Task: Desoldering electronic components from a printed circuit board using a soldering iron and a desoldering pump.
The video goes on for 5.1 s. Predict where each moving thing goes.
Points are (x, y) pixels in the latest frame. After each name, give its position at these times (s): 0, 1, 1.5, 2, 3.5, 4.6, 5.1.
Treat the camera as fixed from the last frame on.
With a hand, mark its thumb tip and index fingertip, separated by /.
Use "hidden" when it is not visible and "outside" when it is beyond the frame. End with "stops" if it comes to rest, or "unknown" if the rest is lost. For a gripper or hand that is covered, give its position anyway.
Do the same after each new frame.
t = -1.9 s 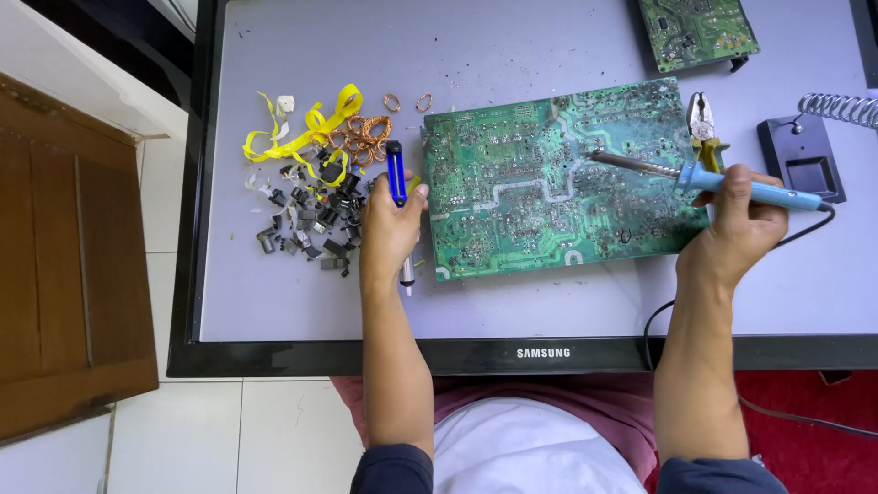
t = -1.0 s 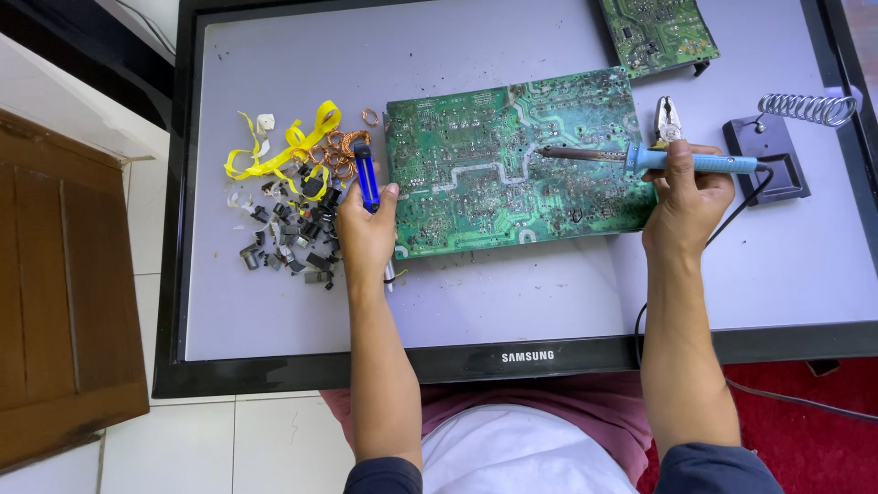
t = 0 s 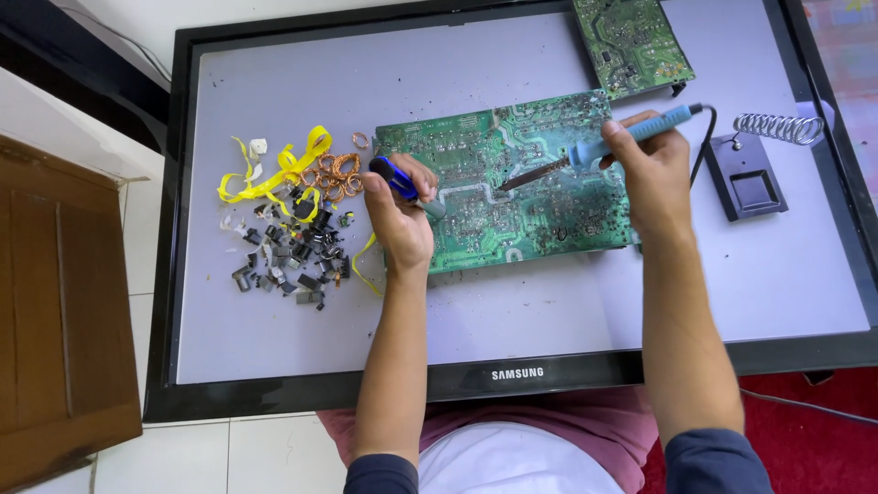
light blue soldering iron: (598, 150) (637, 158) (614, 172) (592, 178) stops
left hand: (357, 178)/(421, 194) (400, 170)/(431, 172) (403, 175)/(435, 188) (409, 167)/(448, 196) (394, 179)/(423, 180) (403, 181)/(432, 185) (402, 181)/(432, 183)
right hand: (608, 126)/(611, 135) (673, 126)/(662, 142) (645, 143)/(639, 155) (617, 151)/(611, 160) (613, 152)/(611, 160) stops

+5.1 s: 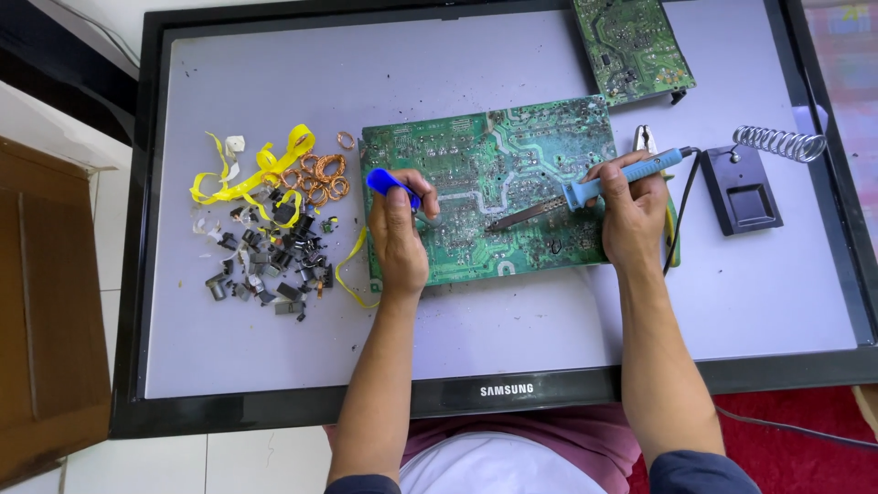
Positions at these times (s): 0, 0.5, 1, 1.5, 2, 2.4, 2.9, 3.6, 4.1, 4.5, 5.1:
light blue soldering iron: (587, 191) (590, 188) (586, 192) (588, 190) (591, 189) (589, 191) (598, 189) (586, 202) (547, 221) (593, 210) (603, 206)
blue desoldering pump: (405, 196) (406, 196) (406, 197) (406, 196) (407, 197) (409, 197) (408, 197) (407, 195) (389, 190) (443, 182) (466, 191)
left hand: (394, 192)/(425, 193) (395, 192)/(426, 193) (395, 190)/(427, 192) (396, 191)/(427, 193) (397, 191)/(428, 193) (397, 191)/(428, 193) (396, 191)/(429, 193) (397, 190)/(428, 192) (361, 179)/(400, 176) (463, 175)/(450, 156) (488, 189)/(487, 186)
right hand: (610, 164)/(608, 170) (614, 162)/(611, 167) (608, 164)/(608, 172) (614, 163)/(611, 170) (616, 161)/(614, 168) (614, 164)/(613, 169) (629, 164)/(625, 169) (596, 183)/(605, 187) (533, 225)/(533, 217) (600, 188)/(609, 192) (615, 182)/(623, 188)

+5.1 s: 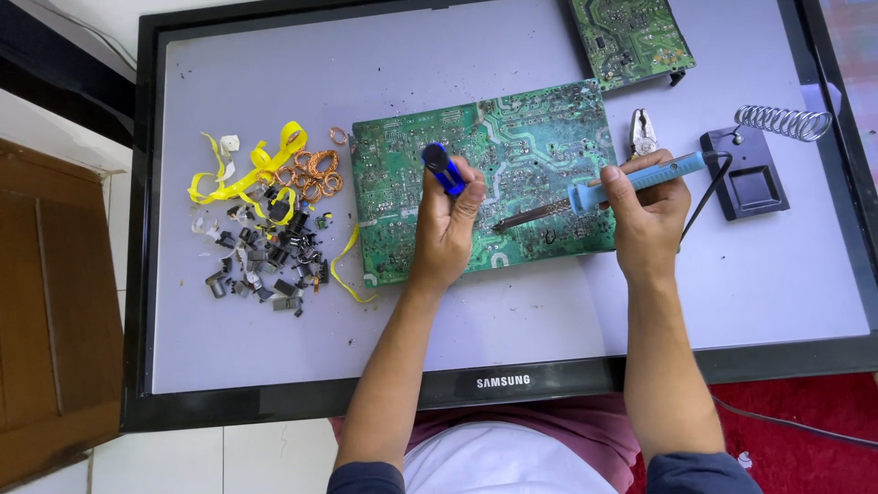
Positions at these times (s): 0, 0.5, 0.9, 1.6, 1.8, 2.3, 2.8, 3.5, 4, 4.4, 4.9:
light blue soldering iron: (595, 195) (584, 193) (594, 190) (597, 194) (588, 199) (587, 199) (539, 219) (538, 197) (580, 211) (598, 198) (611, 193)
blue desoldering pump: (453, 184) (382, 183) (380, 184) (387, 184) (388, 185) (387, 185) (381, 183) (393, 211) (394, 188) (390, 193) (447, 196)
left hand: (475, 181)/(474, 179) (395, 170)/(393, 165) (393, 172)/(392, 165) (401, 177)/(401, 170) (402, 178)/(403, 171) (400, 177)/(400, 170) (395, 174)/(397, 168) (357, 200)/(412, 227) (388, 183)/(417, 185) (375, 190)/(403, 184) (471, 197)/(465, 184)
right hand: (607, 170)/(617, 175) (594, 169)/(605, 174) (604, 167)/(614, 172) (612, 172)/(621, 173) (597, 177)/(608, 178) (600, 177)/(610, 180) (521, 222)/(532, 214) (516, 190)/(537, 187) (574, 215)/(582, 206) (602, 172)/(606, 180) (624, 164)/(629, 174)

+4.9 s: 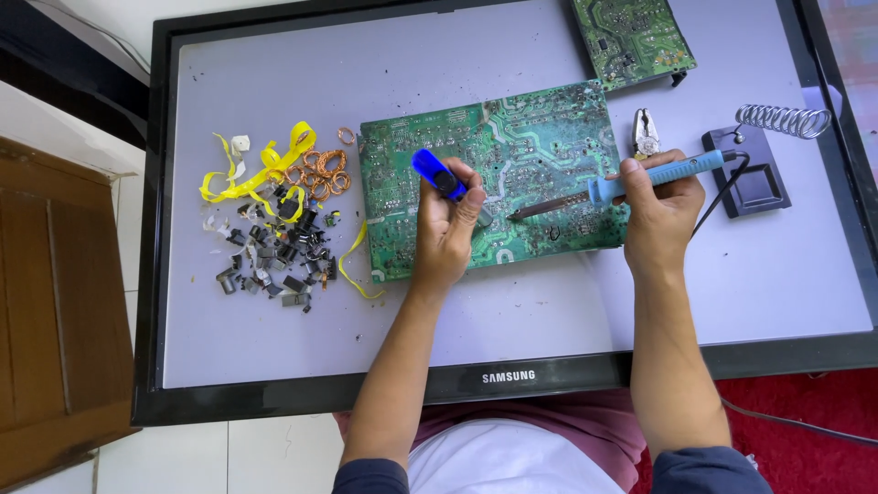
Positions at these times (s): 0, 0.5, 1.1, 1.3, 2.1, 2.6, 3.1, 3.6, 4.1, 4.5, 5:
light blue soldering iron: (615, 188) (601, 192) (599, 188) (607, 191) (595, 191) (576, 184) (607, 183) (600, 184) stops
blue desoldering pump: (454, 189) (462, 195) (402, 198) (402, 208) (424, 179) (424, 184) (416, 191) (412, 189) stops
left hand: (477, 191)/(471, 178) (485, 193)/(483, 189) (364, 205)/(425, 204) (358, 211)/(426, 226) (425, 180)/(448, 182) (420, 183)/(448, 188) (412, 186)/(440, 191) (407, 186)/(436, 191) stops
right hand: (627, 160)/(632, 170) (611, 164)/(617, 174) (607, 165)/(612, 172) (619, 167)/(621, 175) (602, 163)/(611, 176) (567, 157)/(584, 172) (624, 150)/(626, 170) (612, 153)/(616, 170) (606, 152)/(610, 164) stops

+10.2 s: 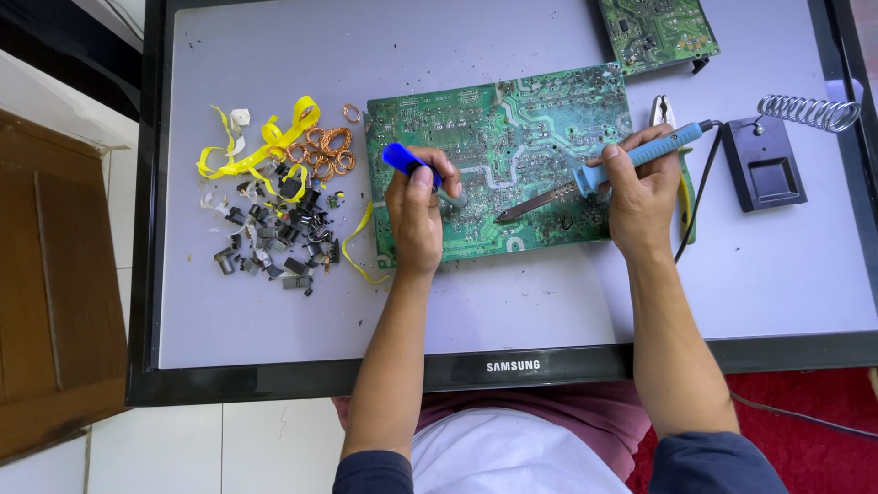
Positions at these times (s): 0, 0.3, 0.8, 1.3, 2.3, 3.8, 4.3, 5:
light blue soldering iron: (599, 174) (599, 181) (601, 176) (575, 194) (565, 237) (601, 175) (587, 193) (589, 180)
blue desoldering pump: (424, 174) (425, 174) (416, 175) (418, 173) (445, 175) (413, 192) (413, 175) (417, 170)
left hand: (422, 169)/(450, 174) (422, 168)/(448, 172) (413, 169)/(439, 172) (413, 166)/(441, 169) (472, 181)/(459, 158) (367, 195)/(437, 210) (401, 169)/(440, 184) (418, 167)/(441, 172)
right hand: (610, 146)/(626, 149) (601, 155)/(624, 154) (620, 146)/(632, 152) (555, 184)/(581, 181) (548, 258)/(550, 247) (623, 158)/(640, 149) (593, 193)/(616, 173) (591, 173)/(620, 159)

